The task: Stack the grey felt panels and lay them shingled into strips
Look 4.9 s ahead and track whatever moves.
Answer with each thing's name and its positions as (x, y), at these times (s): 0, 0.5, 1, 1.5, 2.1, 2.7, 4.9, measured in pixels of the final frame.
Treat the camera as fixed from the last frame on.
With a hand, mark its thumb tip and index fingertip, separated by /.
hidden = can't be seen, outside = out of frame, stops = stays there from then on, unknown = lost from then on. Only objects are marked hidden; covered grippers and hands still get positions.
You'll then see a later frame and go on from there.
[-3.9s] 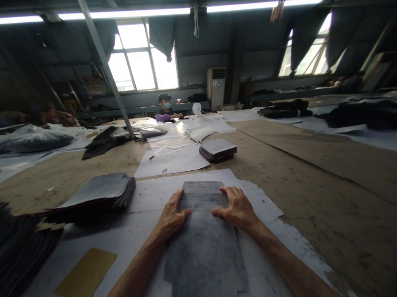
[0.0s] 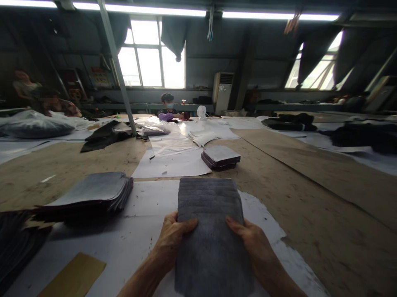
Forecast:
stack of grey felt panels: (211, 237) (209, 242) (202, 233) (203, 248) (211, 233) (201, 246) hidden
left hand: (200, 221)/(200, 215) (193, 221)/(193, 216) (190, 223)/(192, 221) (189, 228)/(192, 222) (193, 236)/(194, 232) (194, 233)/(194, 229) unknown
right hand: (227, 215)/(220, 216) (226, 223)/(221, 217) (225, 229)/(218, 216) (221, 228)/(214, 221) (217, 236)/(211, 234) (215, 236)/(214, 225) unknown

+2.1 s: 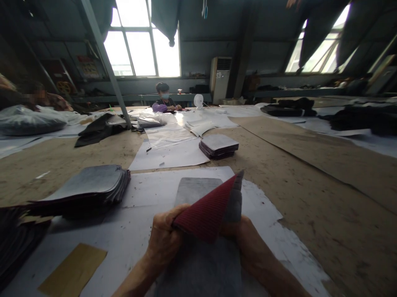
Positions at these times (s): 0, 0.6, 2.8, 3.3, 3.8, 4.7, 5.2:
stack of grey felt panels: (210, 219) (200, 231) hidden hidden hidden hidden hidden
right hand: (215, 221)/(210, 219) (213, 221)/(213, 211) unknown

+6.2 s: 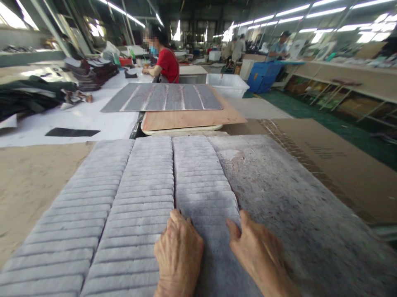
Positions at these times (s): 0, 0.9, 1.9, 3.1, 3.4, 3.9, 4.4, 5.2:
stack of grey felt panels: (213, 243) (215, 242) (212, 238) (218, 256) (217, 254) (219, 257) (219, 255) (219, 252)
left hand: (183, 219)/(180, 222) (208, 256)/(203, 227) (207, 252)/(203, 226) (217, 277)/(210, 242) (216, 277)/(210, 241) (221, 277)/(211, 240) stops
right hand: (234, 221)/(239, 224) (226, 199)/(225, 182) (223, 193)/(228, 201) (234, 225)/(230, 212) (236, 232)/(241, 230) (233, 229)/(237, 237) (233, 232)/(242, 240) (241, 223)/(240, 214)

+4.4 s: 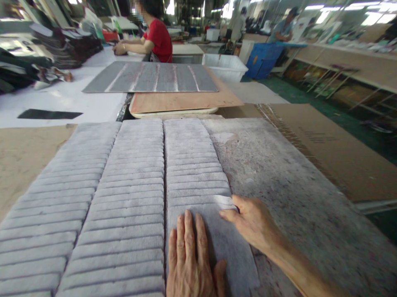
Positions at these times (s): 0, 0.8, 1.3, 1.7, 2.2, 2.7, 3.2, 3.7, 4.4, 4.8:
left hand: (213, 253)/(201, 219) (213, 250)/(203, 217) (212, 250)/(202, 217) (216, 249)/(203, 216) (214, 247)/(203, 215) (217, 247)/(203, 215) (216, 254)/(202, 217) (213, 250)/(202, 216) (210, 253)/(202, 219) (212, 264)/(207, 227)
right hand: (224, 211)/(233, 217) (233, 201)/(232, 194) (224, 196)/(225, 185) (226, 190)/(234, 198) (225, 188)/(232, 196) (230, 186)/(231, 185) (229, 208)/(229, 207) (224, 206)/(230, 213) (222, 208)/(233, 215) (221, 211)/(229, 208)

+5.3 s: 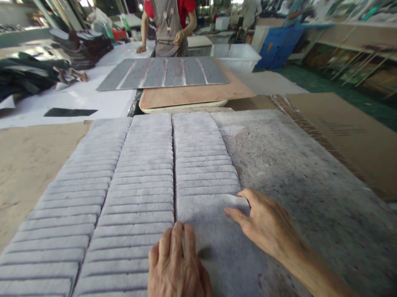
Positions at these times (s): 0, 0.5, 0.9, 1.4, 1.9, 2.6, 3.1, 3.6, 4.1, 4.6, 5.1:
stack of grey felt panels: (218, 228) (218, 226) (216, 225) (214, 225) (215, 225) (209, 218) (210, 216) (209, 212) (211, 210) (214, 208) (213, 205)
left hand: (189, 253)/(190, 229) (193, 239)/(201, 219) (185, 201)/(187, 188) (178, 196)/(174, 205) (179, 195)/(175, 203) (186, 204)/(176, 177) (201, 195)/(195, 169) (189, 172)/(185, 159) (184, 185)/(176, 189) (187, 185)/(175, 192) (182, 189)/(175, 195)
right hand: (229, 208)/(237, 200) (240, 203)/(240, 199) (238, 201)/(235, 190) (238, 195)/(247, 208) (238, 196)/(242, 207) (208, 238)/(206, 206) (205, 240)/(206, 205) (219, 209)/(218, 189) (223, 166)/(227, 161) (231, 186)/(241, 196) (231, 185)/(235, 193)

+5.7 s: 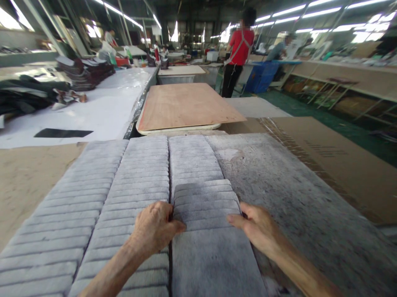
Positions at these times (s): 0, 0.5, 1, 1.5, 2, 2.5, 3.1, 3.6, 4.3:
stack of grey felt panels: (211, 241) (211, 240) (212, 241) (210, 240) (211, 239) (212, 240) (212, 239) (211, 238) (214, 250)
left hand: (177, 222)/(169, 229) (177, 218)/(173, 225) (176, 216)/(173, 223) (176, 213)/(172, 221) (205, 237)/(193, 203) (223, 242)/(199, 199) (219, 241)/(204, 200) stops
right hand: (229, 216)/(234, 224) (229, 214)/(232, 222) (229, 215)/(231, 220) (227, 215)/(230, 220) (227, 214)/(229, 219) (228, 214)/(233, 218) (231, 216)/(235, 216) (232, 218)/(237, 210) (213, 213)/(214, 189)

